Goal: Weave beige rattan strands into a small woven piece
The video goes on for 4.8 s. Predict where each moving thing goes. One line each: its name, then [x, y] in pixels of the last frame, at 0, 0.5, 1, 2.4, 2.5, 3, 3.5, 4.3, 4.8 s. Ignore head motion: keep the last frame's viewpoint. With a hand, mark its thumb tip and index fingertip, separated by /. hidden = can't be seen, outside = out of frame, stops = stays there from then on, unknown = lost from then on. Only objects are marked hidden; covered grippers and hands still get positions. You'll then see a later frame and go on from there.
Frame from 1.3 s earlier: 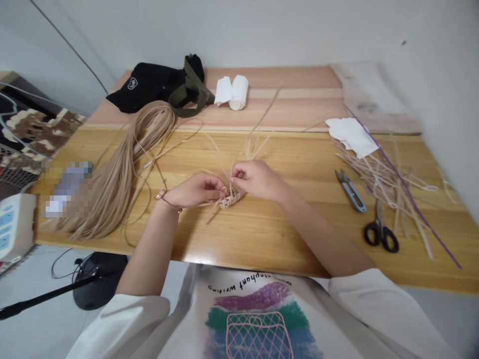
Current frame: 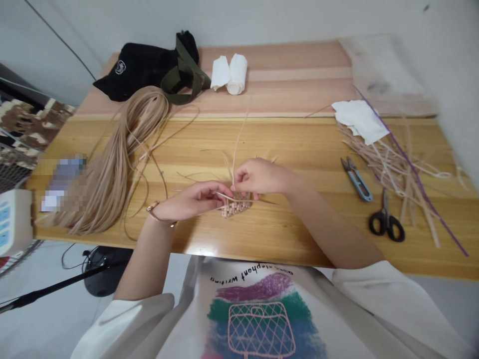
small woven rattan piece: [237, 206] [236, 208] [235, 209] [234, 199] [234, 199] [234, 199] [236, 199] [227, 202] [230, 205]
single beige rattan strand: hidden hidden hidden [244, 218] [243, 214] [239, 219] [233, 209] hidden hidden
left hand: [226, 203]/[235, 199] [227, 210]/[230, 198] [231, 209]/[228, 201] [237, 224]/[240, 225] [235, 221]/[239, 223] [233, 223]/[235, 226] [222, 213]/[225, 215] [224, 216]/[231, 213] [228, 218]/[235, 215]
right hand: [238, 190]/[240, 194] [239, 200]/[236, 201] [242, 203]/[243, 209] [249, 209]/[247, 211] [250, 217]/[247, 220] [248, 215]/[243, 218] [237, 188]/[232, 194] [231, 192]/[227, 195] [238, 200]/[235, 204]

